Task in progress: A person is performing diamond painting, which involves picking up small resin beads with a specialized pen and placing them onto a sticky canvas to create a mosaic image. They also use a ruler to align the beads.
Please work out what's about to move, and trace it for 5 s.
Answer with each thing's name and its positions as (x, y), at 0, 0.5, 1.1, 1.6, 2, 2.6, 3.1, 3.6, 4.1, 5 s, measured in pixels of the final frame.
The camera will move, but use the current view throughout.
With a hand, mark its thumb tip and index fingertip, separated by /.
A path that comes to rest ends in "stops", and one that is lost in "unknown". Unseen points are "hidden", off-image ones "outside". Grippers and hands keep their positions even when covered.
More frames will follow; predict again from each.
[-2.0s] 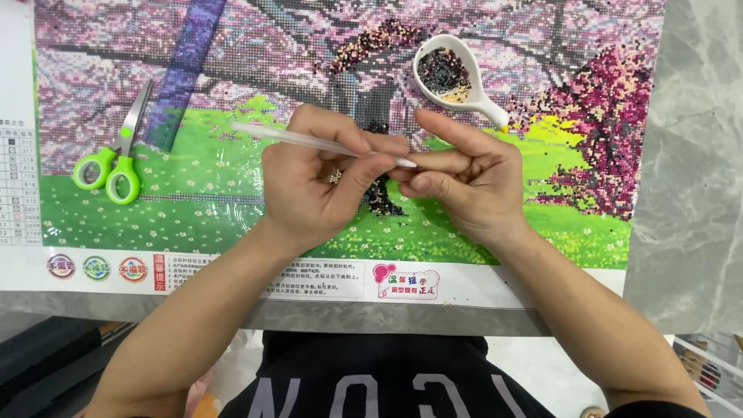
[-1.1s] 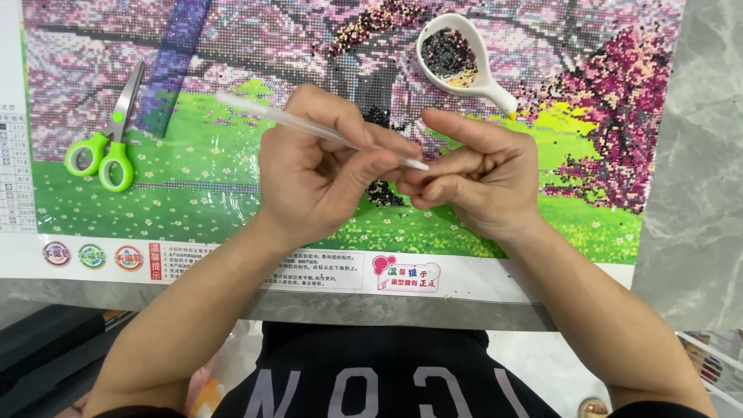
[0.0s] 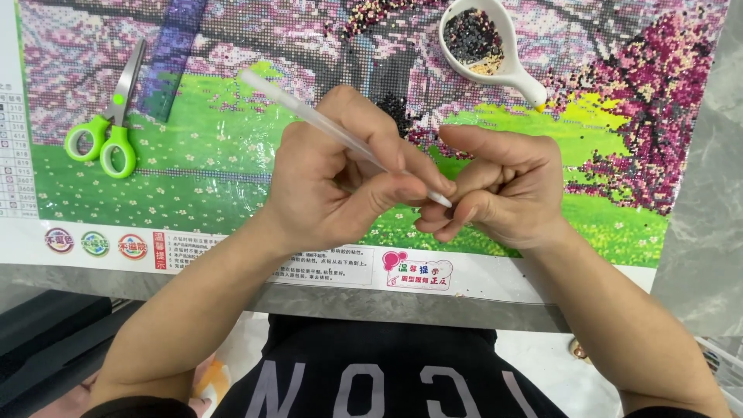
translucent white diamond painting pen: (346, 139) (351, 137) (353, 123) (335, 82) (323, 73) (320, 78) (372, 111) (389, 109) (367, 83) (349, 72)
white scoop-shaped bead tray: (483, 45) (483, 45) (483, 45) (497, 39) (497, 43) (471, 63) (432, 128) (437, 127) (431, 129) (426, 119)
left hand: (418, 189)/(402, 165) (422, 187)/(401, 159) (406, 166)/(385, 144) (381, 101)/(362, 88) (376, 87)/(357, 83) (381, 92)/(360, 85) (433, 135)/(414, 121) (437, 138)/(419, 118) (420, 110)/(402, 102) (393, 83)/(379, 87)
right hand: (461, 219)/(446, 132) (460, 215)/(448, 130) (476, 212)/(477, 119) (526, 76)/(557, 65) (510, 101)/(537, 75) (499, 123)/(502, 111) (474, 159)/(474, 160) (481, 156)/(483, 167) (480, 154)/(486, 168) (483, 146)/(492, 159)

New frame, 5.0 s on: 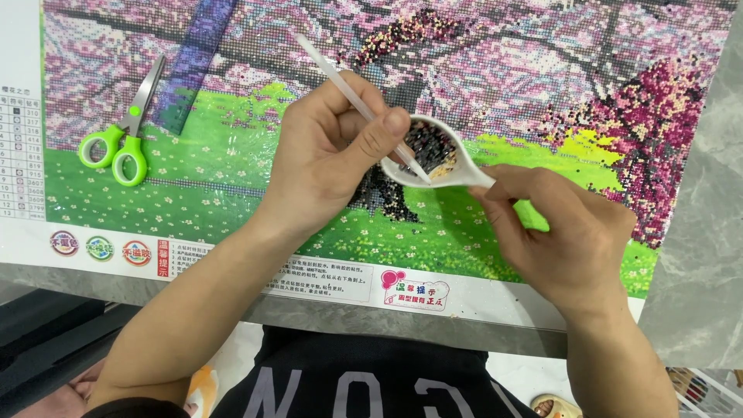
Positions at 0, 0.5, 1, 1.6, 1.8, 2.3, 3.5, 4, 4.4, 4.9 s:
translucent white diamond painting pen: (363, 110) (299, 75) (326, 66) (335, 66) (339, 67) (338, 66) (337, 69) (336, 72) (331, 90) (283, 116)
white scoop-shaped bead tray: (432, 154) (488, 99) (515, 85) stops
left hand: (404, 123)/(391, 125) (360, 87)/(335, 96) (366, 75)/(340, 80) (380, 82)/(353, 84) (383, 86)/(356, 85) (385, 85)/(360, 80) (380, 80)/(354, 85) (376, 79)/(345, 88) (379, 106)/(355, 109) (346, 130)/(316, 137)
right hand: (485, 179)/(492, 192) (531, 129)/(556, 136) (559, 114)/(584, 117) (646, 110)/(664, 96) (598, 124)/(596, 124) (512, 150)/(501, 150) (402, 179)/(415, 140) (393, 190)/(408, 129) (395, 194)/(409, 131) (379, 227)/(381, 165)

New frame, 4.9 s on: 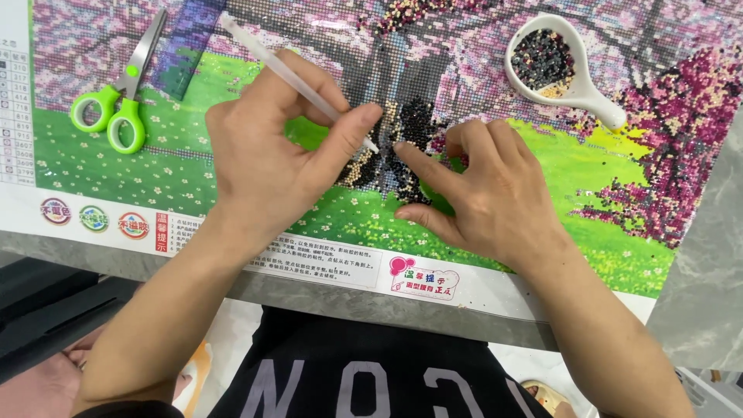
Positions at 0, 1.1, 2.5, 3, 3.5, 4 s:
translucent white diamond painting pen: (300, 85) (324, 105) (272, 79) (242, 59) (274, 78) (274, 78)
translucent purple ruler: (203, 12) (203, 12) (203, 12) (203, 12) outside outside
left hand: (371, 103)/(338, 109) (373, 115)/(345, 116) (336, 89)/(310, 102) (285, 80)/(240, 29) (231, 23)/outside (246, 72)/(215, 34)
right hand: (395, 212)/(401, 146) (398, 206)/(405, 141) (374, 240)/(370, 151) (369, 240)/(365, 150) (478, 204)/(484, 110) (435, 151)/(451, 69)

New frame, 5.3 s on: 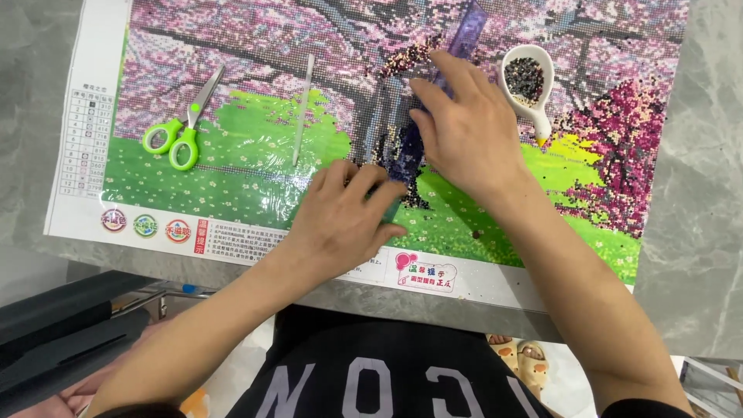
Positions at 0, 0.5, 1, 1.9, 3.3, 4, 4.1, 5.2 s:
translucent purple ruler: (427, 114) (422, 106) (415, 118) (415, 105) (410, 108) (413, 110) (418, 108) (404, 55)
left hand: (409, 229)/(400, 190) (394, 193)/(399, 168) (394, 161)/(395, 166) (378, 191)/(383, 197) (384, 175)/(376, 144) (388, 168)/(383, 145) (385, 170)/(380, 144) (366, 137)/(365, 82)
right hand: (417, 109)/(417, 80) (405, 115)/(420, 78) (414, 120)/(422, 84) (403, 119)/(405, 84) (403, 118)/(418, 90) (407, 121)/(428, 43) (404, 122)/(424, 42) (509, 42)/outside

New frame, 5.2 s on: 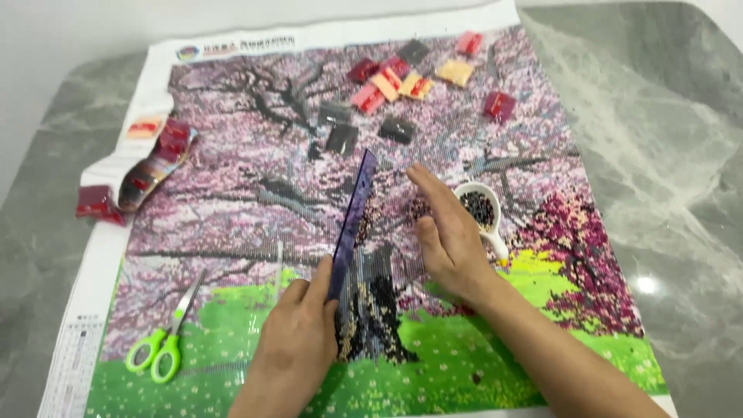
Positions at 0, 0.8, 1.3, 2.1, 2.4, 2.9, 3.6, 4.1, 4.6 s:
translucent purple ruler: (349, 232) (350, 205) (358, 199) (354, 202) (349, 202) (347, 200) (349, 213) (356, 217) (357, 216)
left hand: (336, 305)/(325, 257) (322, 251)/(326, 220) (327, 250)/(330, 213) (326, 252)/(329, 221) (319, 250)/(325, 220) (319, 253)/(323, 222) (314, 262)/(328, 226) (318, 265)/(331, 228) (321, 265)/(333, 230)
right hand: (420, 218)/(409, 171) (448, 206)/(420, 171) (437, 192)/(412, 163) (444, 200)/(400, 174) (434, 203)/(390, 178) (430, 205)/(390, 187) (449, 193)/(396, 176) (455, 198)/(404, 177) (456, 195)/(406, 178)

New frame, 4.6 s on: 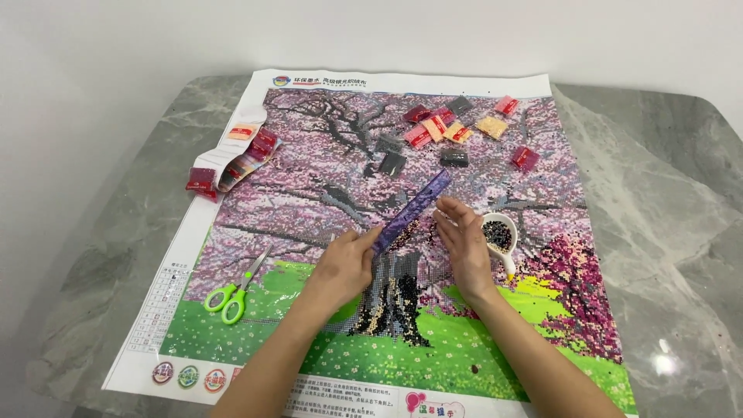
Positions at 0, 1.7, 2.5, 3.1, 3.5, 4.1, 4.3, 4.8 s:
right hand: (481, 216)/(443, 201) (460, 211)/(435, 213) (469, 208)/(436, 197) (478, 203)/(444, 194) (471, 207)/(446, 196) (456, 210)/(426, 198) (465, 207)/(441, 195) (489, 207)/(462, 192)

